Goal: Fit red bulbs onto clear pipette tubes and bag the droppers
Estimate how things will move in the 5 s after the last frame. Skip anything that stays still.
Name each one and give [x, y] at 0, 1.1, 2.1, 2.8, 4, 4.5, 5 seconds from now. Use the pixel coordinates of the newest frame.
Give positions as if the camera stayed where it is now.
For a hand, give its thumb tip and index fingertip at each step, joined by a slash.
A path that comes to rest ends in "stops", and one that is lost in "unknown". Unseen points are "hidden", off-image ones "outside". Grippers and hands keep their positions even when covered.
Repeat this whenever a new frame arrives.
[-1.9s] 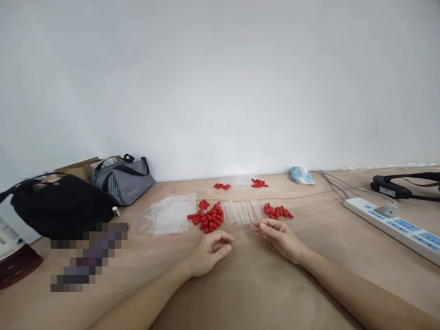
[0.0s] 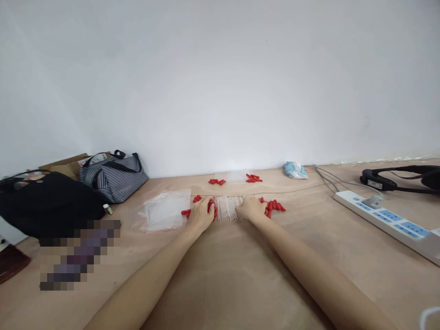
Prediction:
red rubber bulb: hidden [225, 232] [224, 230] [223, 226] [226, 237] [224, 231] [247, 195]
clear pipette tube: hidden [240, 223] [239, 230] [238, 226] [239, 235] [238, 231] [258, 204]
left hand: [212, 204]/[215, 202] [228, 233]/[231, 232] [230, 231]/[234, 233] [228, 230]/[230, 226] [234, 238]/[233, 241] [232, 236]/[232, 230] [223, 233]/[223, 212]
right hand: [240, 209]/[243, 207] [251, 227]/[244, 228] [247, 233]/[243, 235] [247, 230]/[242, 232] [246, 234]/[242, 238] [243, 232]/[240, 234] [263, 209]/[258, 206]

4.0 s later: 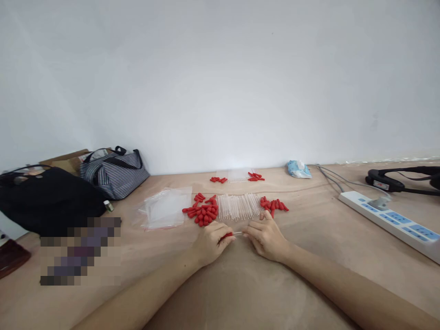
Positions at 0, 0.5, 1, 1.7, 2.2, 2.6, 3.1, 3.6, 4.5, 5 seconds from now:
red rubber bulb: [228, 236] [225, 230] [249, 194] [281, 196] [280, 198] [277, 197] [273, 196] stops
clear pipette tube: [241, 234] [239, 230] [260, 203] [286, 209] [285, 209] stops
red rubber bulb: hidden hidden hidden hidden hidden [272, 207] [255, 221] [254, 226] [242, 224] [243, 227]
left hand: [235, 236]/[233, 240] [233, 234]/[233, 229] [224, 231]/[225, 210] [227, 235]/[232, 233] [228, 235]/[233, 233] [224, 227]/[227, 226] [233, 200]/[225, 204] [230, 199]/[228, 201] [222, 226]/[227, 228] [228, 229]/[234, 228]
right hand: [247, 232]/[243, 237] [244, 231]/[241, 233] [264, 207]/[260, 205] [286, 200]/[286, 203] [275, 201]/[276, 202] [272, 199]/[271, 195] [252, 224]/[248, 220] [249, 229]/[249, 228] [244, 227]/[234, 223] [244, 229]/[235, 229]

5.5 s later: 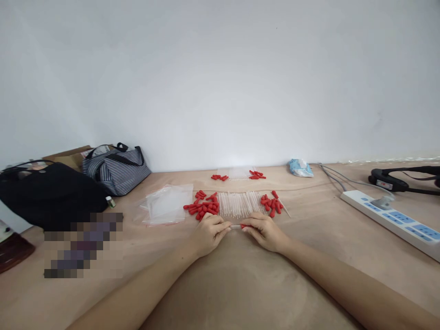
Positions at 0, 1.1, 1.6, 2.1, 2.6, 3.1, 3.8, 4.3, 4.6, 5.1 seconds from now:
red rubber bulb: [245, 226] [246, 228] [248, 227] [248, 219] [277, 180] [284, 196] stops
clear pipette tube: [232, 226] [233, 227] [234, 227] [234, 222] [276, 199] hidden hidden [289, 211] stops
red rubber bulb: hidden hidden hidden hidden hidden hidden [206, 216] [207, 218] [228, 229] [227, 227]
left hand: [229, 228]/[234, 228] [233, 228]/[235, 232] [234, 228]/[237, 231] [234, 224]/[237, 222] [220, 220]/[220, 212] [213, 221]/[211, 215] [210, 216]/[212, 214] [213, 215]/[216, 213] [225, 228]/[230, 227] [226, 227]/[228, 229]
right hand: [244, 229]/[238, 229] [241, 230]/[240, 229] [240, 231]/[240, 230] [241, 227]/[242, 218] [274, 186]/[269, 185] [279, 197]/[280, 196] [257, 204]/[259, 204] [248, 202]/[254, 206] [248, 202]/[255, 206] [250, 202]/[251, 206]

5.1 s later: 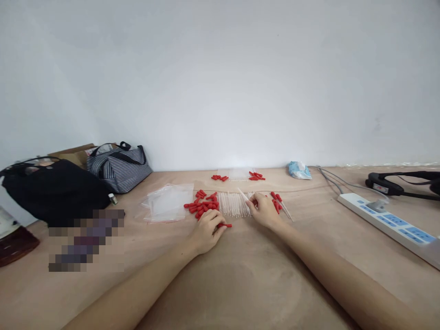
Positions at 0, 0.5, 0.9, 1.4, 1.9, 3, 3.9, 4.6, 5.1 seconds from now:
red rubber bulb: [225, 225] [225, 220] [225, 220] [224, 224] [225, 230] [226, 232] [275, 194] stops
clear pipette tube: [245, 198] [240, 220] [240, 221] [238, 226] [238, 229] [238, 232] [282, 206] stops
red rubber bulb: hidden hidden hidden hidden hidden hidden hidden [257, 214] [250, 224]
left hand: [225, 225]/[226, 228] [223, 221]/[230, 215] [223, 221]/[231, 218] [229, 225]/[229, 228] [230, 231]/[229, 233] [232, 232]/[230, 237] [217, 220]/[221, 222] [227, 208]/[225, 207] [233, 199]/[227, 200]
right hand: [249, 202]/[250, 206] [250, 225]/[249, 228] [250, 226]/[249, 229] [247, 231]/[243, 232] [251, 227]/[246, 232] [244, 232]/[242, 238] [283, 201]/[282, 204] [258, 214]/[256, 209] [252, 228]/[249, 225]

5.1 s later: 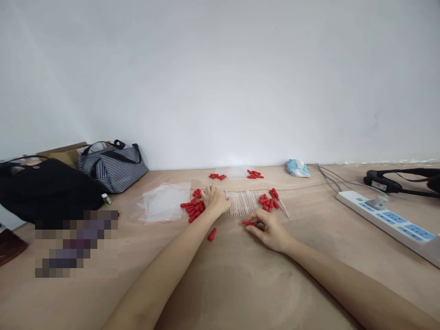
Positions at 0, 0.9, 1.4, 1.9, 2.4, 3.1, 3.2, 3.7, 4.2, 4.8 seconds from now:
red rubber bulb: [248, 224] [245, 220] [242, 222] [243, 224] [242, 227] [241, 228] [241, 229] [266, 193] [294, 185] [285, 194]
clear pipette tube: [226, 201] [228, 218] [228, 221] [230, 223] [230, 227] [229, 227] [229, 228] [260, 204] [290, 203] [287, 209]
left hand: [230, 198]/[224, 199] [219, 223]/[226, 220] [221, 222]/[226, 221] [221, 224]/[231, 223] [220, 226]/[231, 226] [221, 228]/[234, 227] [221, 228]/[234, 227] [227, 237]/[220, 217] [216, 227]/[220, 222] [217, 227]/[218, 229]
right hand: [250, 227]/[247, 225] [245, 224]/[242, 223] [241, 226]/[235, 225] [240, 227]/[235, 228] [239, 232]/[238, 231] [237, 231]/[235, 230] [237, 232]/[235, 230] [257, 197]/[257, 195] [290, 185]/[284, 180] [278, 192]/[282, 189]

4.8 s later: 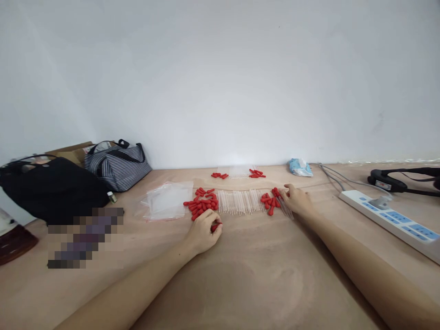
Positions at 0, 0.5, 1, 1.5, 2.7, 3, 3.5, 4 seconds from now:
red rubber bulb: [215, 225] [219, 222] [220, 221] [220, 218] [225, 227] [226, 227] [226, 228] [263, 188]
clear pipette tube: hidden hidden hidden [241, 215] [238, 226] [238, 228] [237, 229] [270, 200]
left hand: [219, 225]/[220, 227] [220, 222]/[222, 223] [222, 222]/[226, 221] [221, 220]/[223, 217] [229, 227]/[230, 231] [230, 227]/[230, 232] [232, 228]/[231, 234] [225, 225]/[229, 212]
right hand: [280, 191]/[284, 188] [255, 198]/[258, 201] unknown

